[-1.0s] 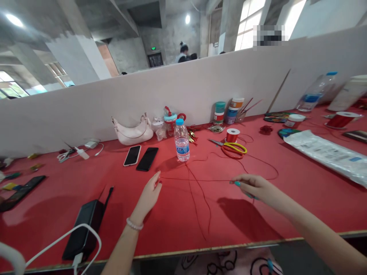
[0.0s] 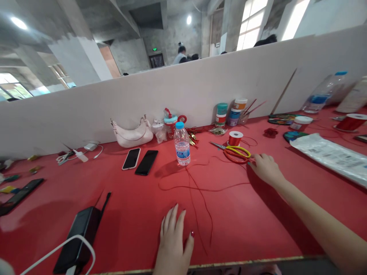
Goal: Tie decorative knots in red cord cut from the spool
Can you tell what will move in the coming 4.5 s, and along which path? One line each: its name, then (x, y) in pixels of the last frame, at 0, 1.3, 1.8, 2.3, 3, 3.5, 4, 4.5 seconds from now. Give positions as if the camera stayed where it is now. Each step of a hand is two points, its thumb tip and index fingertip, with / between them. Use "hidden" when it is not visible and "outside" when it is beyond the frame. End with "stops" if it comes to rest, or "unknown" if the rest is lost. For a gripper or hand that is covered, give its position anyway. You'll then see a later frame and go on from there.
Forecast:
left hand: (186, 235)/(184, 211) (187, 232)/(194, 229) (188, 226)/(194, 225) (192, 227)/(197, 226) (195, 226)/(199, 227) (179, 196)/(181, 193) (178, 187)/(180, 189) (180, 182)/(185, 181)

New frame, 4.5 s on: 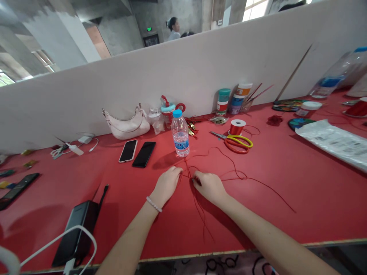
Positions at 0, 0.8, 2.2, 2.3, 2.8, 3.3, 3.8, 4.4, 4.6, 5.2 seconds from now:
red knotted cord: (189, 176) (187, 176) (187, 171) (187, 171) (187, 170) (187, 170) stops
left hand: (179, 174)/(184, 172) (175, 171)/(177, 172) (151, 171)/(154, 160) (150, 170)/(151, 159) (153, 167)/(154, 159) (159, 168)/(158, 158) (167, 170)/(161, 160) (166, 168)/(158, 158) (171, 172)/(165, 162) (170, 172)/(162, 162)
right hand: (196, 179)/(196, 180) (197, 178)/(195, 177) (211, 168)/(210, 156) (208, 169)/(209, 155) (216, 165)/(212, 152) (206, 167)/(213, 156) (206, 169)/(207, 158) (223, 163)/(216, 153) (206, 170)/(206, 158) (209, 166)/(208, 155)

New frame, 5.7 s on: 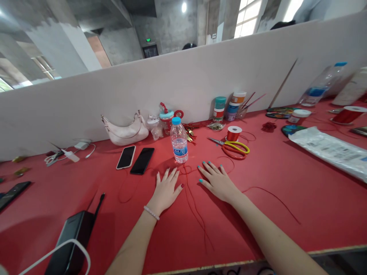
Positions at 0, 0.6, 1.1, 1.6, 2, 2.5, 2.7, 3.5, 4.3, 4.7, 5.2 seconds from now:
red knotted cord: (186, 173) (186, 172) (186, 170) (185, 169) (185, 169) (184, 168) (184, 168) (189, 178) (188, 181) (188, 183) (188, 186)
left hand: (181, 185)/(179, 171) (182, 184)/(182, 172) (179, 182)/(174, 170) (174, 180)/(166, 169) (176, 181)/(171, 168) (174, 180)/(168, 169) (174, 180)/(169, 169) (191, 189)/(194, 187) (169, 183)/(167, 178) (126, 204)/(126, 200) (122, 186)/(118, 185)
right hand: (200, 179)/(198, 167) (200, 178)/(200, 166) (200, 180)/(198, 168) (201, 176)/(204, 164) (201, 177)/(200, 165) (202, 173)/(203, 162) (201, 172)/(203, 161) (202, 176)/(195, 176) (205, 169)/(202, 168) (210, 166)/(206, 165) (208, 171)/(204, 169)

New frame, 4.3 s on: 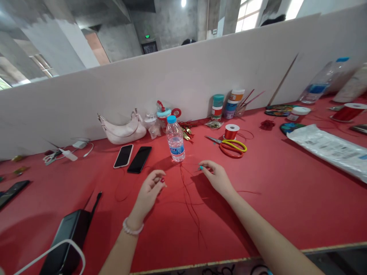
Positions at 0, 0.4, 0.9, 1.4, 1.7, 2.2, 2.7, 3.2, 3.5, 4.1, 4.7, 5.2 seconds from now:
red knotted cord: (183, 180) (185, 182) (185, 185) (184, 184) (184, 185) (183, 187) (182, 187) (183, 188) stops
left hand: (164, 182)/(163, 177) (123, 202)/(123, 199) (119, 185)/(116, 184) (138, 187)/(140, 186) (158, 205)/(163, 201) (164, 211)/(166, 215) (153, 203)/(155, 205) (158, 205)/(159, 207) (161, 204)/(163, 207) (172, 203)/(174, 205) (175, 201)/(176, 203) (170, 204)/(170, 191)
right hand: (202, 168)/(198, 166) (207, 165)/(203, 163) (205, 170)/(201, 168) (187, 194)/(191, 186) (190, 193)/(192, 187) (195, 194)/(193, 195) (187, 198)/(185, 196) (191, 192)/(190, 192) (194, 189)/(191, 191) (194, 191)/(190, 192) (197, 189)/(194, 190) (197, 184)/(196, 185)

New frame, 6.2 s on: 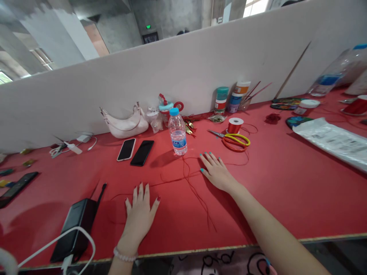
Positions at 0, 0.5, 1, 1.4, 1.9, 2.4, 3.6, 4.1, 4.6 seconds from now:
red knotted cord: (186, 176) (187, 176) (187, 176) (187, 177) (188, 176) (190, 175) (188, 172) (188, 170) (186, 166)
left hand: (155, 198)/(147, 186) (165, 199)/(161, 186) (193, 207)/(196, 197) (193, 210)/(197, 199) (193, 211)/(197, 202) (193, 213)/(201, 199) (173, 190)/(160, 176) (177, 184)/(162, 171) (178, 184)/(171, 170)
right hand: (204, 166)/(200, 154) (209, 164)/(205, 154) (198, 182)/(196, 182) (198, 186)/(196, 190) (200, 187)/(198, 189) (204, 188)/(203, 190) (199, 170)/(200, 157) (203, 167)/(200, 157) (201, 165)/(201, 156)

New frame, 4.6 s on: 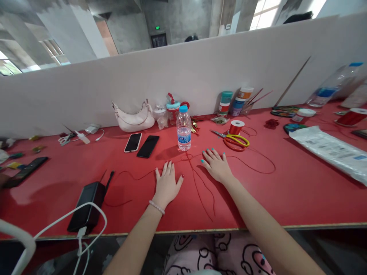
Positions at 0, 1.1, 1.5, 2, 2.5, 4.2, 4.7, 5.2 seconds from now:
left hand: (181, 176)/(175, 163) (174, 172)/(165, 163) (172, 172)/(162, 162) (171, 173)/(157, 164) (168, 174)/(157, 165) (114, 225)/(124, 207) (127, 215)/(135, 208) (213, 220)/(210, 199)
right hand: (202, 160)/(203, 152) (201, 161)/(200, 153) (204, 159)/(205, 152) (203, 158)/(207, 153) (203, 162)/(208, 153) (214, 228)/(198, 201) (211, 227)/(196, 201) (213, 213)/(208, 216)

